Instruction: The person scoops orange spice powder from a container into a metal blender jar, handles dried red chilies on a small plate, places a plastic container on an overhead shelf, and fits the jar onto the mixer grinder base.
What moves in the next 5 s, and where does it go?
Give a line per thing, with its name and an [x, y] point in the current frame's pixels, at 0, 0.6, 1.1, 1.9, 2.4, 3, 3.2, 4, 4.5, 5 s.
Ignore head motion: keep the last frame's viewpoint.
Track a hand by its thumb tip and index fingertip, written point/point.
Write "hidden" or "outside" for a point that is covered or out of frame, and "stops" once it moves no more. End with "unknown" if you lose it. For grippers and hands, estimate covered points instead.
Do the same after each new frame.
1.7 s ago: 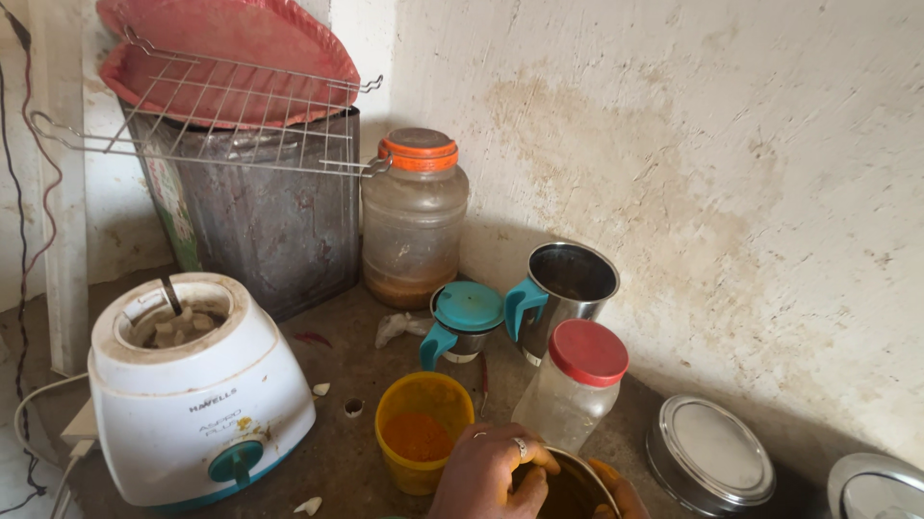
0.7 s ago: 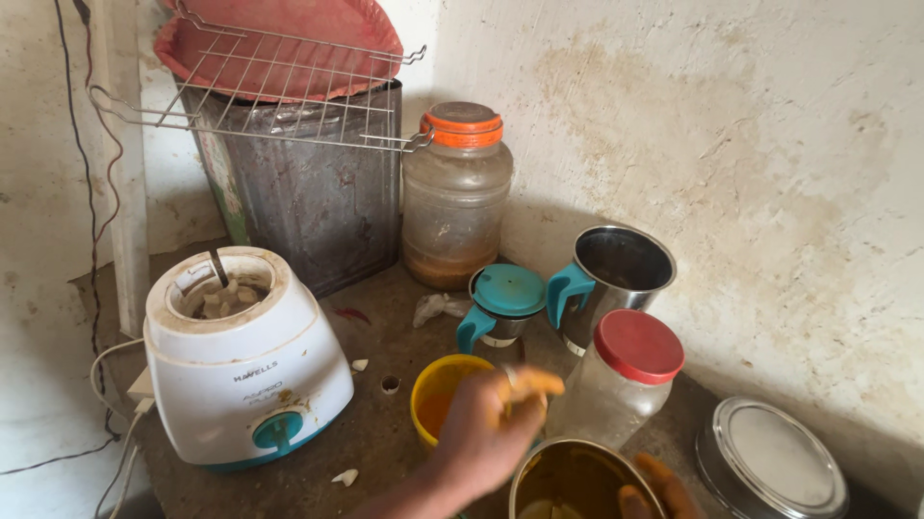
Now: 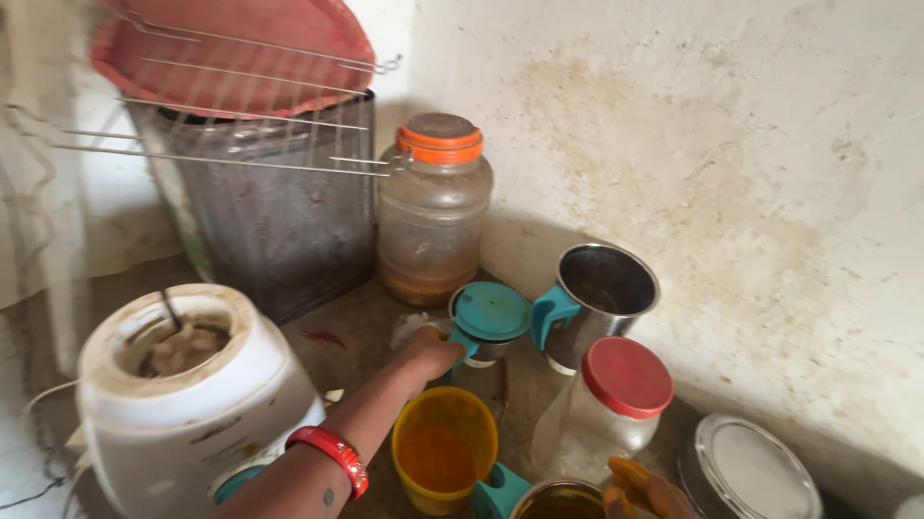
spice-stained steel blender jar with teal handle: [559, 505] outside stops
small steel grinder jar with teal lid: [488, 323] [451, 335] stops
bunch of dried red chilies: hidden [524, 322] [524, 322] [546, 328] [548, 347] [540, 333] [546, 328] outside outside outside
left hand: [464, 349]/[460, 346] [416, 348]/[415, 346] [537, 371]/[537, 354] [539, 333]/[539, 310] [535, 356]/[540, 344] [539, 382]/[542, 368] [551, 363]/[556, 345] outside outside outside
right hand: [620, 499]/[628, 477] [615, 511]/[625, 486] [617, 512]/[628, 487] [573, 515]/[585, 481] [554, 475]/[563, 421] [531, 360]/[533, 338] [547, 361]/[540, 343] outside outside outside

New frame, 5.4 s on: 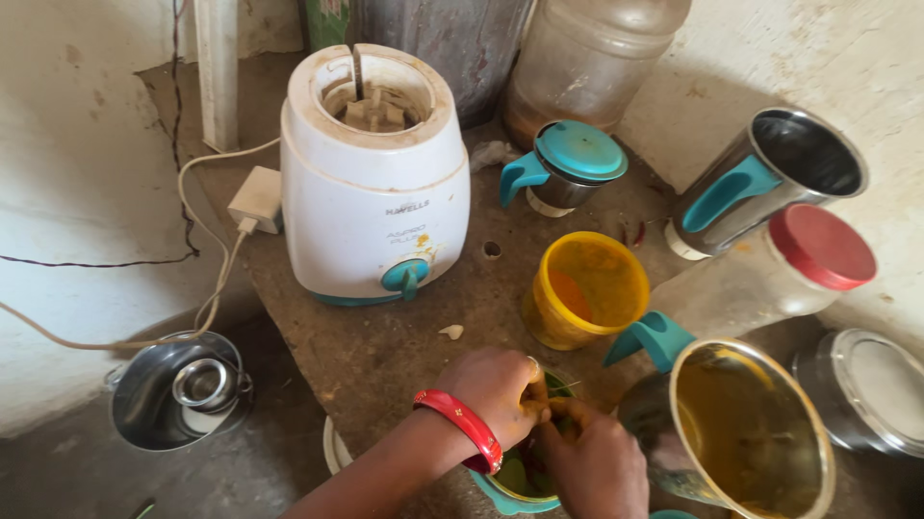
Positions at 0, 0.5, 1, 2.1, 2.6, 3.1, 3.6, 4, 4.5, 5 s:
bunch of dried red chilies: [533, 457] [535, 440] [535, 423] stops
left hand: [541, 414]/[533, 399] [550, 421]/[547, 414] [545, 429]/[552, 418] [541, 383]/[535, 378] [517, 367]/[521, 355] [514, 367]/[520, 360] [551, 384]/[561, 378] [566, 389]/[577, 390] [564, 408]/[573, 402] [551, 396]/[559, 391]
right hand: [540, 419]/[553, 408] [582, 411]/[572, 405] [581, 415]/[563, 415] [541, 491]/[529, 495] [517, 467]/[508, 445] [535, 448]/[551, 419] [571, 414]/[564, 408] [585, 403]/[581, 394] [589, 413]/[576, 409] [588, 419]/[573, 417]

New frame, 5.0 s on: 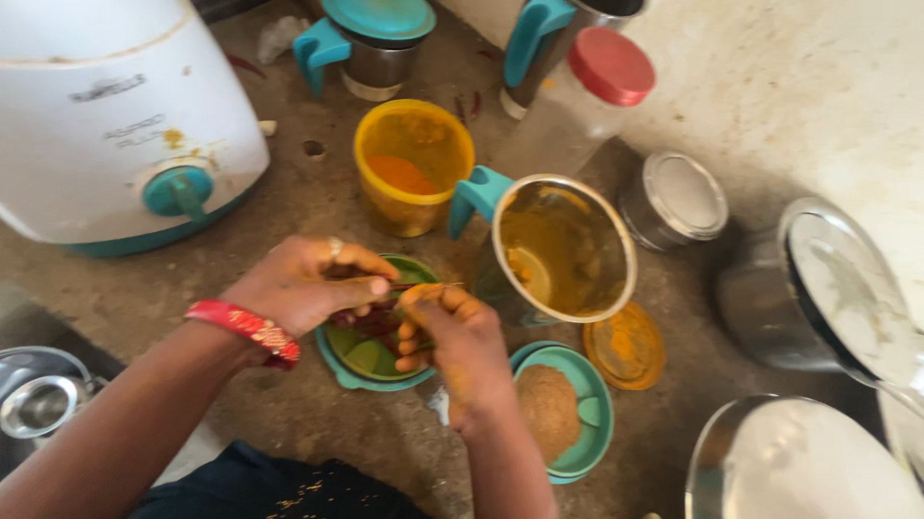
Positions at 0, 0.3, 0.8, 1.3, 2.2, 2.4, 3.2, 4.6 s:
round yellow plastic lid: [624, 346] [624, 346] [624, 346] [624, 346] [624, 346] [624, 346] [618, 342] [576, 184]
left hand: [379, 289]/[392, 284] [373, 258]/[379, 260] [359, 255]/[367, 244] [364, 266]/[372, 255] [586, 284]/[603, 186] [608, 278]/[635, 192] [626, 380]/[606, 378] [590, 92]/[573, 72]
right hand: [416, 300]/[405, 304] [405, 313]/[404, 312] [376, 390]/[382, 351] [416, 318]/[432, 297] [714, 259]/[606, 192] [639, 256]/[644, 202] [622, 396]/[622, 396] [648, 177]/[666, 144]

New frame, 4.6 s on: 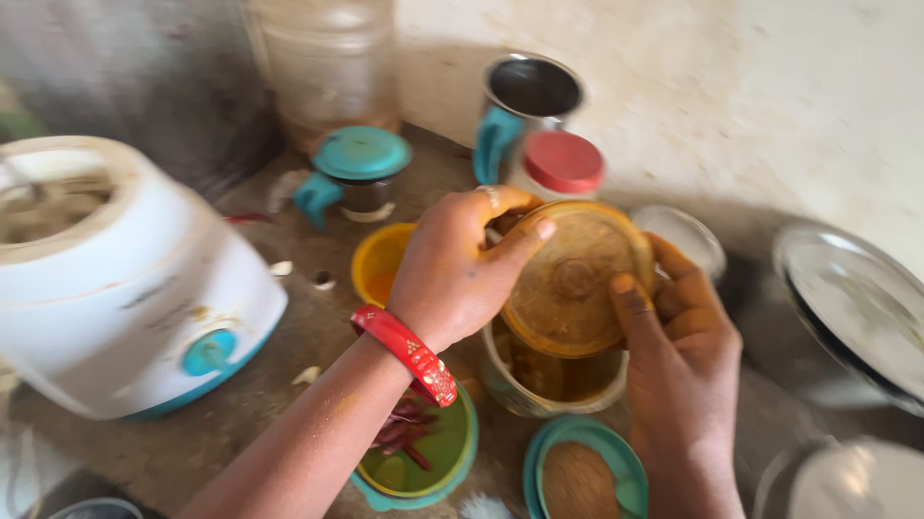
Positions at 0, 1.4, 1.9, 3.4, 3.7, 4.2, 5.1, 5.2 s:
yellow plastic spice container: [380, 264] [403, 290] [394, 280] [394, 285] stops
round yellow plastic lid: [573, 278] [430, 282] [418, 276] stops
left hand: [550, 226]/[535, 206] [374, 259]/[363, 262] [362, 252]/[351, 255] [368, 254]/[360, 260] [365, 249]/[358, 254] [360, 258]/[353, 270] stops
right hand: [626, 279]/[638, 241] [437, 261]/[453, 229] [450, 264]/[445, 229] [452, 258]/[452, 243] [454, 263]/[455, 248] [440, 256]/[469, 262] [441, 260]/[461, 263] [439, 262]/[461, 266]

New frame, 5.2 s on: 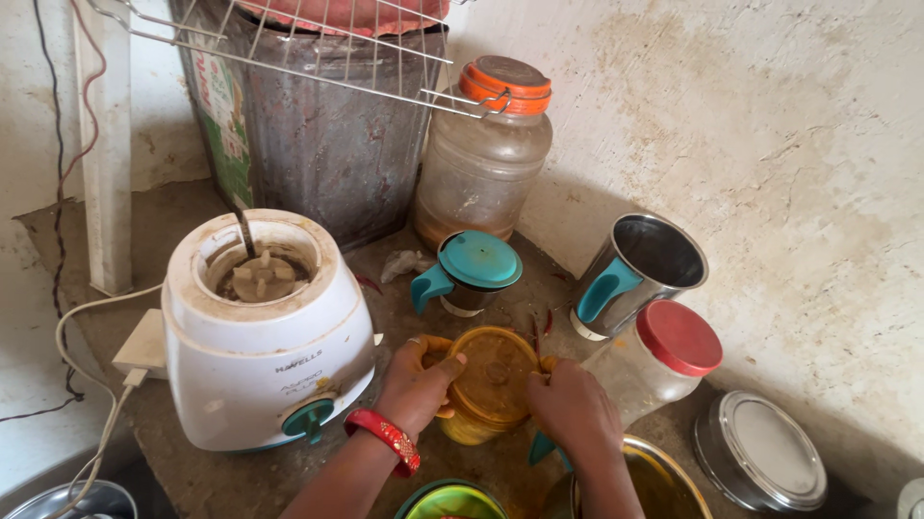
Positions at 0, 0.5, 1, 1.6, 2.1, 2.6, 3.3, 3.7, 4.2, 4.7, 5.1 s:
yellow plastic spice container: [488, 388] [575, 338] [797, 436] outside outside hidden hidden hidden hidden hidden hidden
round yellow plastic lid: [494, 375] [589, 325] [821, 420] outside outside hidden hidden hidden hidden hidden hidden
left hand: [462, 353]/[456, 352] [525, 295]/[538, 288] [741, 369]/[743, 362] outside/[909, 486] unknown
right hand: [534, 375]/[549, 381] [670, 354]/[644, 330] outside/[895, 431] outside outside unknown

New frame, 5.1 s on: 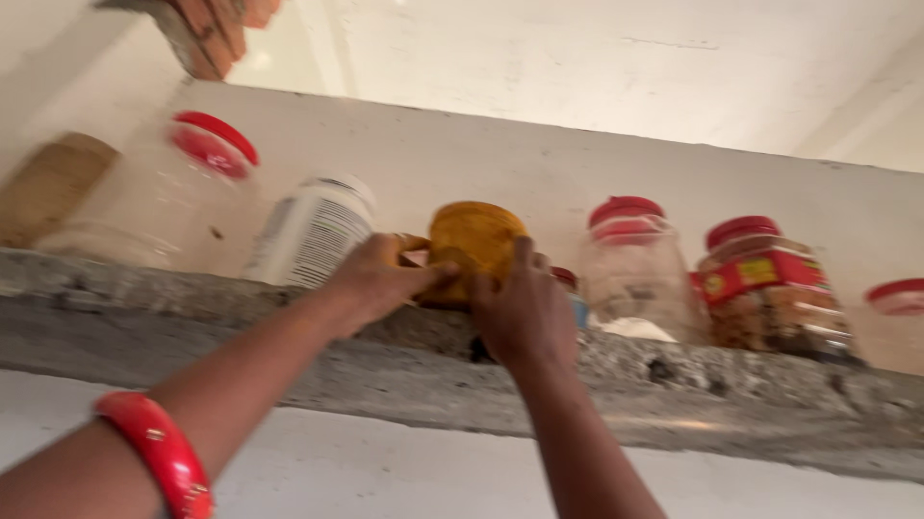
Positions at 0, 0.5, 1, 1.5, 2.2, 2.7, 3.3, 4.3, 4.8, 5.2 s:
yellow plastic spice container: [472, 254] [473, 272] [479, 273] [474, 272] [480, 282] [474, 284] [473, 280] [482, 284] [487, 287] [482, 268]
round yellow plastic lid: [478, 218] [482, 238] [489, 241] [486, 239] [489, 253] [482, 254] [483, 250] [492, 256] [495, 261] [487, 241]
left hand: [457, 273]/[432, 262] [460, 292]/[408, 311] [458, 291]/[402, 314] [451, 285]/[405, 312] [463, 299]/[431, 276] [465, 322]/[419, 285] [461, 318]/[432, 302] [445, 312]/[451, 303] [450, 315]/[415, 314] [449, 285]/[436, 274]
right hand: [483, 271]/[522, 240] [485, 287]/[523, 264] [487, 289]/[522, 275] [489, 289]/[521, 272] [494, 311]/[523, 301] [487, 310]/[522, 293] [491, 311]/[507, 296] [480, 292]/[534, 283] [499, 311]/[528, 285] [482, 288]/[518, 236]

